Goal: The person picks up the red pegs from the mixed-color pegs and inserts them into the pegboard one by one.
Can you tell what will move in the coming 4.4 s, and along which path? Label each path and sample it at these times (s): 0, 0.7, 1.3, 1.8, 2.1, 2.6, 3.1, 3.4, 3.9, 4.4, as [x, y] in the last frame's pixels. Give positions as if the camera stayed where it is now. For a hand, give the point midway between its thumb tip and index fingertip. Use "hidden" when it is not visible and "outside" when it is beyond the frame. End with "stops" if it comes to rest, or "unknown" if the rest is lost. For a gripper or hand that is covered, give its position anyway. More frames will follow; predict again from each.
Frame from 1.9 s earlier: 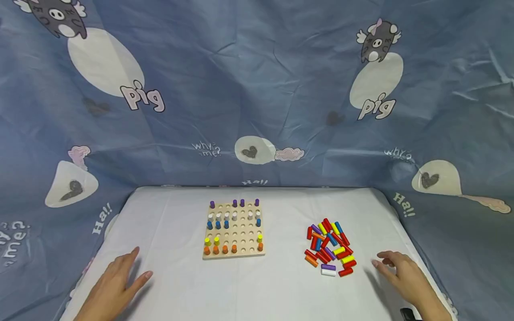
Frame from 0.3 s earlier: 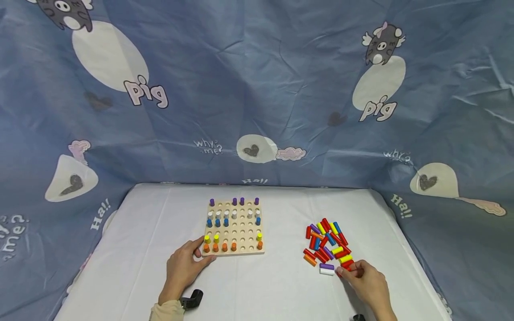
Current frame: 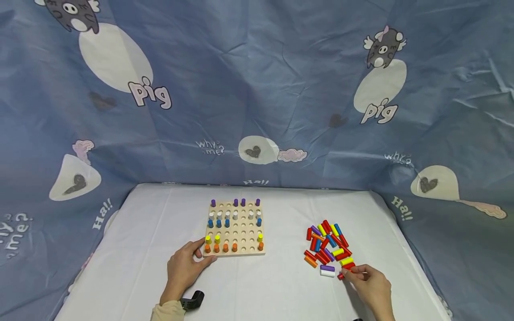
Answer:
red wooden peg: [342, 276] [351, 254] [297, 214] [250, 216] [234, 220] [215, 227] [213, 230] stops
right hand: [342, 272] [348, 254] [295, 213] [247, 214] [230, 219] [210, 224] [207, 227] stops

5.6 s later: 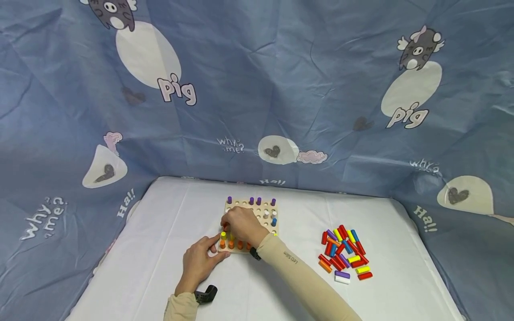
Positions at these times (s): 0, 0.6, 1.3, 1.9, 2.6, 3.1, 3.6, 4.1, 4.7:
red wooden peg: [365, 276] [365, 276] [365, 276] [365, 276] [365, 276] [366, 274] [367, 275] [368, 271] [354, 248]
right hand: [219, 227] [218, 227] [230, 218] [285, 217] [340, 250] [362, 275] [364, 278] [364, 275] [348, 250]

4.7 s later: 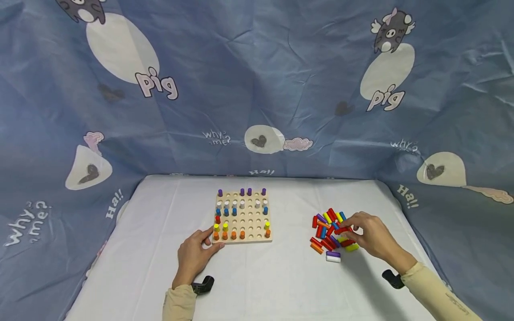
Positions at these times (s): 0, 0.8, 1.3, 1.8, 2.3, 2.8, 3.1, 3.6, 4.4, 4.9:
red wooden peg: [342, 230] [282, 223] [282, 223] [281, 218] [279, 215] [278, 208] [266, 199] [252, 193] [234, 199] [229, 207]
right hand: [336, 232] [290, 211] [277, 225] [274, 221] [274, 218] [268, 208] [259, 202] [246, 193] [228, 199] [222, 205]

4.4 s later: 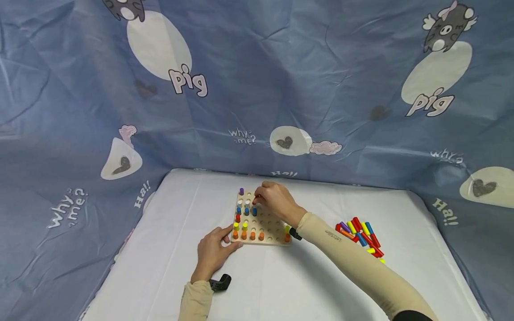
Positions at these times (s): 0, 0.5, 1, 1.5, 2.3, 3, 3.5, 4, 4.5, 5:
red wooden peg: [256, 200] [250, 207] [247, 215] stops
right hand: [250, 199] [244, 204] [240, 214] [240, 217] [238, 220] [239, 219] [246, 216] [292, 208] [324, 216] [331, 229]

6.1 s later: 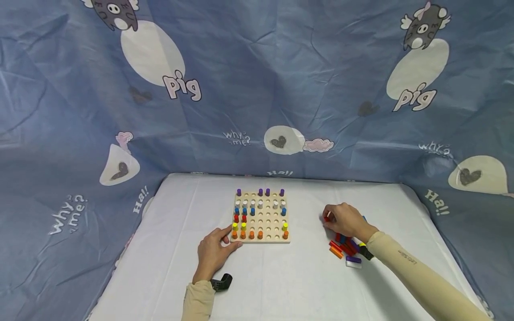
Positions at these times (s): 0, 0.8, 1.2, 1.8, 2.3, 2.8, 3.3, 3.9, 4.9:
red wooden peg: [328, 216] [320, 212] [307, 203] [290, 195] [273, 203] [261, 209] [255, 217] stops
right hand: [319, 221] [312, 209] [300, 203] [284, 197] [267, 203] [255, 211] [249, 217] [247, 217] [245, 220]

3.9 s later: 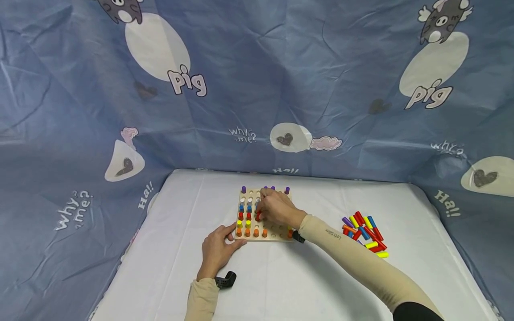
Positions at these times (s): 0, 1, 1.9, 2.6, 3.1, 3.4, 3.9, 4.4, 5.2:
red wooden peg: [341, 246] [341, 246] [341, 246] [341, 246] [341, 246] [338, 243] [335, 239] [331, 235] [322, 229]
right hand: [252, 216] [250, 218] [251, 216] [307, 217] [327, 240] [327, 239] [327, 239] [324, 236] [313, 226]

